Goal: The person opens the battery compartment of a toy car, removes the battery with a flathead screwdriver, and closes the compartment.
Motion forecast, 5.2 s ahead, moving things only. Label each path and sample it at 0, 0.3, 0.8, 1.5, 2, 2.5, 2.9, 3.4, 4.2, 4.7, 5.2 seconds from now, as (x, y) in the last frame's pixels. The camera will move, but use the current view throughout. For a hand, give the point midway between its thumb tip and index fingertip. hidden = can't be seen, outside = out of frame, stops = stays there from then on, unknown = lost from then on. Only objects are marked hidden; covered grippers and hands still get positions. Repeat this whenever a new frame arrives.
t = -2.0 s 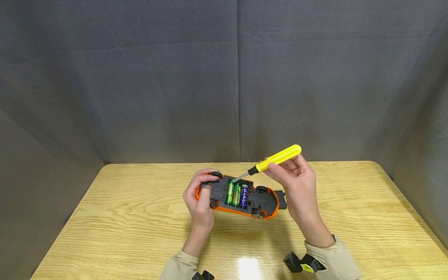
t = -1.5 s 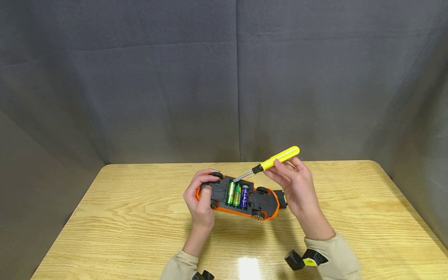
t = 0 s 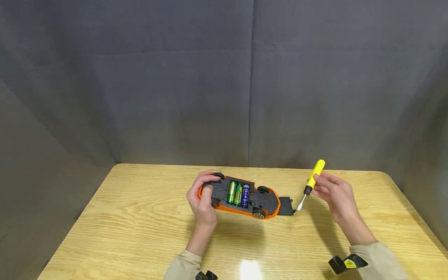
orange toy car: (239, 196) (240, 196) (239, 196) (239, 196) (239, 196) (239, 196) (239, 195) (238, 196) (241, 189) (247, 185) (249, 186)
yellow-handled flathead screwdriver: (311, 183) (314, 189) (313, 200) (312, 209) (317, 213) (318, 214) (333, 228) stops
blue AA battery: (246, 196) (246, 195) (246, 195) (246, 196) (245, 195) (246, 195) (245, 195) (244, 195) (247, 186) (253, 183) (256, 184)
green AA battery: (239, 194) (238, 194) (238, 194) (239, 194) (238, 194) (238, 194) (238, 194) (237, 194) (240, 186) (246, 183) (248, 184)
left hand: (217, 181) (216, 181) (216, 180) (216, 181) (216, 181) (216, 180) (215, 181) (215, 182) (215, 173) (224, 170) (228, 174)
right hand: (311, 173) (310, 175) (309, 186) (308, 195) (309, 197) (311, 193) (302, 180) (279, 182) (263, 178) (270, 174) (272, 173)

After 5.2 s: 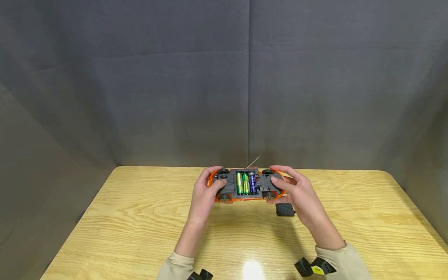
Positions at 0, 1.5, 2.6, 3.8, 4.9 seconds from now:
orange toy car: (246, 184) (244, 186) (245, 188) (244, 191) (248, 195)
blue AA battery: (253, 183) (250, 184) (252, 186) (252, 189) (255, 196)
green AA battery: (246, 183) (243, 184) (246, 186) (245, 189) (248, 195)
right hand: (269, 172) (271, 171) (254, 180) (253, 184) (254, 185)

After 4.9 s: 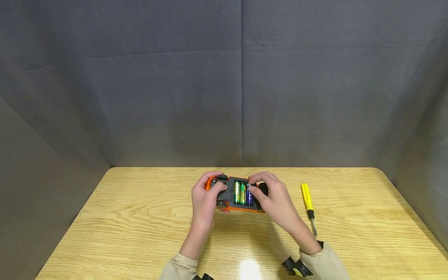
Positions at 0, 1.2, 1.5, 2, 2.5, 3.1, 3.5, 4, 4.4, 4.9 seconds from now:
orange toy car: (242, 194) (240, 190) (238, 190) (231, 190) (222, 189) stops
blue AA battery: (250, 195) (250, 190) (253, 186) (264, 180) (267, 179) (270, 178) (268, 180) (265, 184) (261, 188) (259, 192)
green AA battery: (243, 194) (240, 190) (239, 189) (231, 189) (222, 188) stops
left hand: (226, 178) (222, 176) (221, 176) (212, 176) (204, 176) stops
right hand: (249, 184) (248, 179) (253, 175) (264, 169) (267, 168) (270, 167) (269, 169) (266, 173) (262, 177) (259, 181)

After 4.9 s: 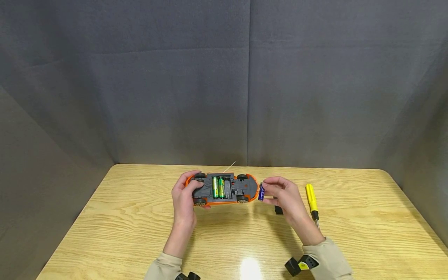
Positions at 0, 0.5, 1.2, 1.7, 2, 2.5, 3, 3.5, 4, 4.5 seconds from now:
blue AA battery: (262, 192) (261, 199) (265, 204) stops
right hand: (262, 182) (259, 187) (263, 193) (263, 195) (263, 195) (263, 195) (264, 195) (265, 197) (266, 188) (269, 177)

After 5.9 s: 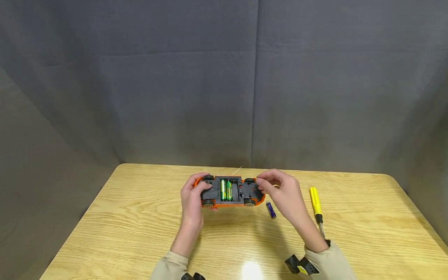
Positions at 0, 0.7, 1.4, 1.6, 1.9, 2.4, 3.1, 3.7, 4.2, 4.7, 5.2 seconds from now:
orange toy car: (230, 191) (229, 191) (230, 193) (231, 193) (231, 193) (232, 195) (233, 197) (235, 200) (236, 202) (236, 201) (235, 198)
green AA battery: (229, 190) (229, 191) (230, 192) (231, 192) (231, 192) (232, 194) (233, 194) (236, 200) (237, 202) (236, 200) (235, 197)
left hand: (212, 178) (212, 178) (214, 179) (214, 179) (214, 179) (216, 180) (217, 181) stops
right hand: (255, 178) (243, 181) (239, 183) (240, 183) (241, 183) (233, 191) (233, 192) (236, 195) (239, 192) (238, 192) (234, 196)

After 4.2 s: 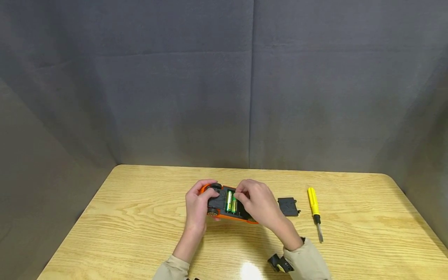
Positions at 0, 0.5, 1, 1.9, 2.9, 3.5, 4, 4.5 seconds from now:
green AA battery: (234, 203) (234, 202) (232, 198) (230, 197) (232, 194) (234, 190) (243, 185) (246, 183)
right hand: (236, 193) (236, 193) (231, 197) (226, 196) (232, 187) (232, 184) (241, 177) (245, 174)

